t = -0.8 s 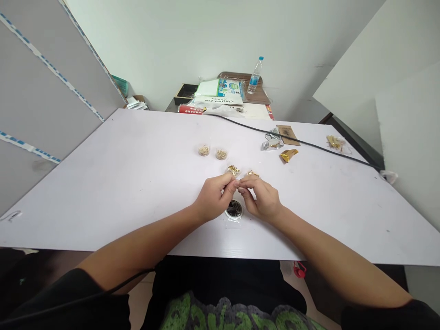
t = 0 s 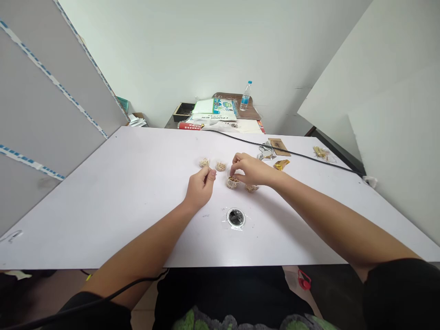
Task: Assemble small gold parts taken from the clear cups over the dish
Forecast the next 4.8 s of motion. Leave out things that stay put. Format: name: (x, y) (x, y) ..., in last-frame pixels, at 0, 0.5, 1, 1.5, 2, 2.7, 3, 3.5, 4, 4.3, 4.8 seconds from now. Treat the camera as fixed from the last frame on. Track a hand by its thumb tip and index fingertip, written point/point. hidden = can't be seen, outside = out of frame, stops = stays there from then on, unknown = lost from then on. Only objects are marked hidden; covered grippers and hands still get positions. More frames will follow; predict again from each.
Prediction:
left hand: (215, 171)/(211, 182) (216, 172)/(211, 183) (217, 173)/(212, 184) (218, 173)/(213, 185) (235, 184)/(227, 199) (241, 190)/(229, 206) (242, 190)/(229, 206) (241, 192)/(232, 205) (239, 195)/(230, 207) stops
right hand: (236, 176)/(230, 177) (237, 183)/(231, 185) (235, 182)/(233, 182) (234, 177)/(232, 177) (234, 198)/(234, 203) (236, 203)/(241, 208) (236, 203)/(241, 208) (235, 202)/(245, 209) (235, 203)/(246, 209) (235, 202)/(248, 210) (235, 203)/(245, 209)

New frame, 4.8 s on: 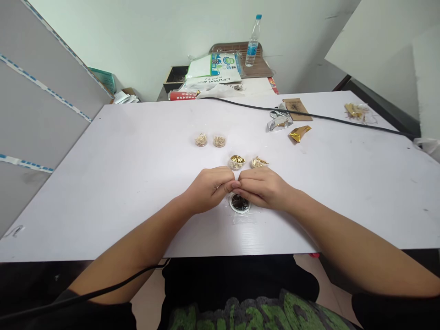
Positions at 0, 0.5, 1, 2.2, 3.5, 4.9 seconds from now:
small gold pin assembly: hidden (231, 179) (235, 178) (234, 170) stops
left hand: (240, 182)/(226, 193) (231, 170)/(226, 184) (234, 172)/(230, 182) (232, 169)/(227, 179) (236, 169)/(234, 180) (232, 166)/(231, 181)
right hand: (235, 190)/(248, 196) (238, 181)/(235, 186) (242, 181)/(237, 188) (243, 170)/(238, 164) (233, 177)/(237, 173) (238, 173)/(237, 176)

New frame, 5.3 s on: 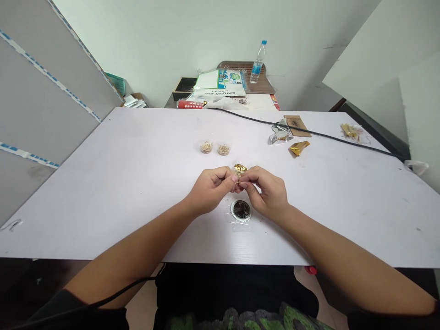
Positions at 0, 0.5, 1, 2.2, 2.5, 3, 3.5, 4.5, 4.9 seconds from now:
left hand: (240, 176)/(237, 189) (239, 177)/(228, 189) (242, 176)/(234, 191) (242, 178)/(233, 191) (239, 180)/(232, 191) (238, 181)/(225, 190) (236, 172)/(229, 182) (267, 158)/(265, 160) (266, 161)/(268, 163)
right hand: (243, 182)/(241, 186) (244, 183)/(240, 188) (244, 182)/(241, 187) (244, 184)/(242, 189) (244, 185)/(241, 190) (243, 185)/(243, 193) (242, 181)/(241, 180) (305, 134)/(295, 143) (304, 133)/(295, 141)

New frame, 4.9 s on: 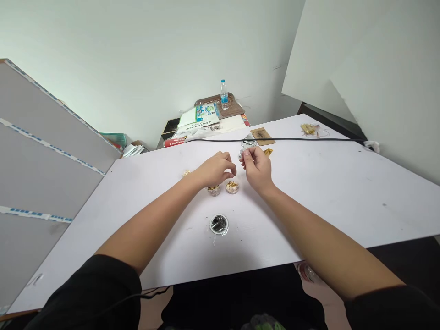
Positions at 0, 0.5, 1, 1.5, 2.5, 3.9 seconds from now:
small gold pin assembly: hidden hidden hidden (231, 167) (211, 188) (209, 196)
left hand: (231, 177)/(234, 178) (232, 185)/(236, 189) (233, 184)/(235, 186) (222, 172)/(220, 176) (206, 186)/(210, 186) (207, 191)/(208, 201)

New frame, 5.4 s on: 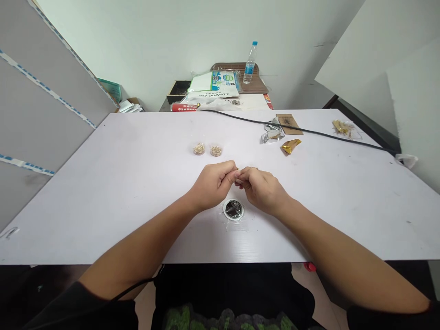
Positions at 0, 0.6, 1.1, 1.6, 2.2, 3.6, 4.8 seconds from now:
small gold pin assembly: hidden hidden (239, 175) (238, 175) (240, 177) (244, 181) (245, 182)
left hand: (240, 172)/(228, 184) (238, 169)/(231, 182) (240, 173)/(238, 180) (234, 176)/(238, 181) (236, 178)/(236, 184) (239, 182)/(237, 191) (242, 184)/(242, 192)
right hand: (243, 178)/(242, 186) (238, 177)/(238, 178) (242, 176)/(243, 177) (241, 175)/(242, 177) (243, 176)/(243, 180) (246, 181)/(245, 185) (248, 183)/(248, 186)

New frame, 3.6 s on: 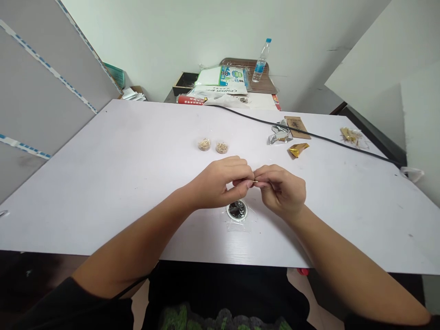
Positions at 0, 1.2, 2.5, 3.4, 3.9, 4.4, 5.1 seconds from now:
left hand: (249, 181)/(247, 191) (254, 184)/(252, 192) (252, 183)/(251, 192) (246, 180)/(247, 188) (220, 149)/(219, 156) (219, 150)/(217, 157) (224, 155)/(219, 163)
right hand: (257, 181)/(256, 185) (259, 184)/(260, 186) (258, 183)/(262, 187) (252, 179)/(256, 185) (255, 157)/(255, 162) (241, 164)/(235, 166) (247, 173)/(236, 174)

